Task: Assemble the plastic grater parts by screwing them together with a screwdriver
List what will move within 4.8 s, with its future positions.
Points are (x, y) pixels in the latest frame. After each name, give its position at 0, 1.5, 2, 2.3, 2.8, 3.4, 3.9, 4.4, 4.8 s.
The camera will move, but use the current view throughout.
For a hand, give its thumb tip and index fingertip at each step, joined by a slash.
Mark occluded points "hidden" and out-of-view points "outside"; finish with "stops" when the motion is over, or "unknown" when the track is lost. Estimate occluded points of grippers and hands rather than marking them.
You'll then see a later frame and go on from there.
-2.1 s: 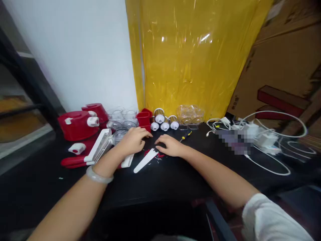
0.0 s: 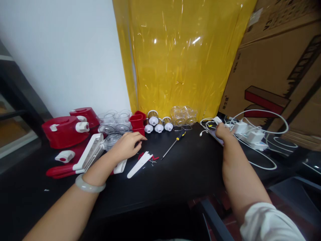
white crank handle with red grip: (120, 167) (120, 167) (120, 167) (120, 167) (120, 167) (123, 159) (126, 153) (133, 133) (134, 133)
flat white tapered cover plate: (139, 165) (139, 165) (139, 165) (139, 165) (139, 165) (139, 166) (141, 162) (151, 143) (156, 142)
left hand: (140, 142)/(147, 140) (139, 141)/(146, 140) (139, 141)/(146, 139) (137, 137)/(139, 135) (133, 136)/(121, 137) (131, 144)/(125, 139) (132, 138)/(124, 133) (136, 125)/(128, 117) (136, 128)/(129, 119)

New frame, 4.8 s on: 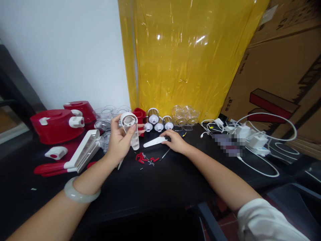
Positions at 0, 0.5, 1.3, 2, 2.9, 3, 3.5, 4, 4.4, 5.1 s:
white crank handle with red grip: (132, 132) (131, 128) (132, 127) (139, 130) (135, 133) (137, 138) (145, 144) (149, 149) stops
small red plastic latch: (156, 159) (156, 159) (154, 155) (156, 138) (158, 136) (159, 136) (159, 142) (155, 146) stops
left hand: (135, 126)/(127, 116) (140, 133)/(127, 118) (139, 133)/(129, 129) (137, 132)/(140, 125) (141, 129)/(141, 129) (141, 128)/(144, 133) (150, 137)/(149, 139) (151, 137)/(153, 148) (151, 136)/(153, 148) (153, 138)/(157, 141)
right hand: (162, 143)/(160, 137) (163, 143)/(161, 138) (153, 154)/(153, 156) (159, 140)/(155, 139) (159, 138)/(160, 139) (159, 137)/(161, 139) (155, 146)/(158, 145) (153, 152)/(155, 148) (153, 151)/(156, 148) (152, 154)/(157, 149)

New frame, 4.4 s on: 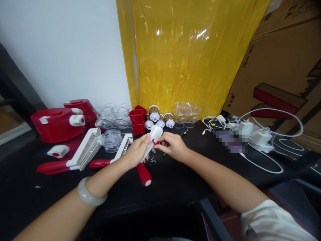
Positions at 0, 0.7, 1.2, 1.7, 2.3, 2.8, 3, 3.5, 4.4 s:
small red plastic latch: (155, 143) (156, 145) (158, 144) (158, 144) (158, 143) (157, 144) (157, 144) (158, 140) (161, 133)
left hand: (152, 134)/(154, 146) (154, 136)/(158, 139) (157, 140)/(158, 137) (157, 144)/(158, 138) (156, 141)/(158, 142) (156, 141)/(159, 140) (156, 141)/(159, 141) (157, 142)/(159, 149) (147, 136)/(158, 145)
right hand: (154, 149)/(157, 146) (153, 152)/(159, 146) (153, 150)/(160, 146) (154, 149)/(160, 146) (154, 150)/(160, 145) (153, 150)/(161, 133) (153, 151)/(160, 127) (153, 150)/(158, 125) (162, 138)/(168, 127)

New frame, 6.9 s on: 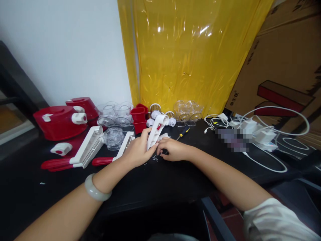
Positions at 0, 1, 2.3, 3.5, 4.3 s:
right hand: (163, 155)/(159, 156) (161, 149)/(160, 150) (161, 140)/(164, 141) (159, 138)/(162, 137) (161, 139)/(164, 133)

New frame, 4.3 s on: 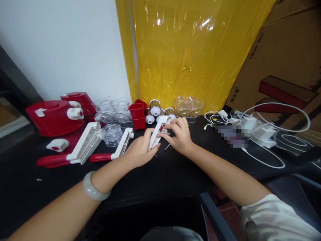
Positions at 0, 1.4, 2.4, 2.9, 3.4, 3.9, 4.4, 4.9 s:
white crank handle with red grip: (156, 132) (157, 132) (157, 133) (148, 122) (151, 123) (148, 125) (148, 136) (149, 138)
flat white tapered cover plate: hidden hidden hidden (158, 135) (159, 132) (169, 122) (160, 136) (160, 137)
small red plastic latch: (161, 128) (160, 128) (161, 128) (150, 118) (153, 120) (152, 127) (151, 135) (152, 138)
left hand: (158, 144)/(156, 133) (158, 145)/(156, 132) (156, 145)/(155, 132) (148, 130)/(147, 124) (147, 130)/(149, 124) (153, 134)/(151, 127) (154, 139)/(156, 131) (154, 141)/(156, 132)
right hand: (159, 135)/(163, 129) (158, 134)/(160, 126) (158, 134)/(158, 127) (165, 139)/(163, 128) (164, 133)/(163, 127) (164, 128)/(170, 112) (155, 145)/(154, 130) (155, 146)/(153, 130)

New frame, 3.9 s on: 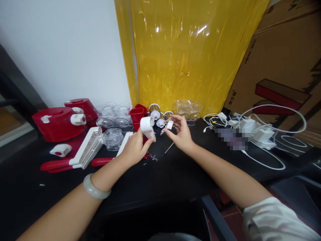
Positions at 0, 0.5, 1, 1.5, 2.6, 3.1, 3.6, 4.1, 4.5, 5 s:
white crank handle with red grip: (148, 129) (148, 140) (150, 141) (150, 141) (151, 142) (151, 142) (146, 129) stops
flat white tapered cover plate: (168, 126) (159, 139) (159, 141) hidden hidden hidden (150, 132) stops
small red plastic latch: (152, 131) (151, 139) (153, 141) (153, 140) hidden hidden hidden hidden hidden hidden
left hand: (153, 138)/(151, 131) (154, 143)/(156, 135) (154, 144)/(156, 136) (154, 145)/(157, 136) (153, 146)/(157, 135) (157, 147)/(159, 135) (155, 134)/(151, 126) (154, 135)/(149, 126) stops
right hand: (163, 131)/(169, 116) (155, 148)/(153, 133) (155, 150)/(153, 134) (155, 150)/(152, 135) (156, 149)/(153, 135) (155, 149)/(152, 134) (164, 133)/(161, 123) (156, 144)/(157, 141) (156, 143)/(159, 143) (157, 142)/(160, 144)

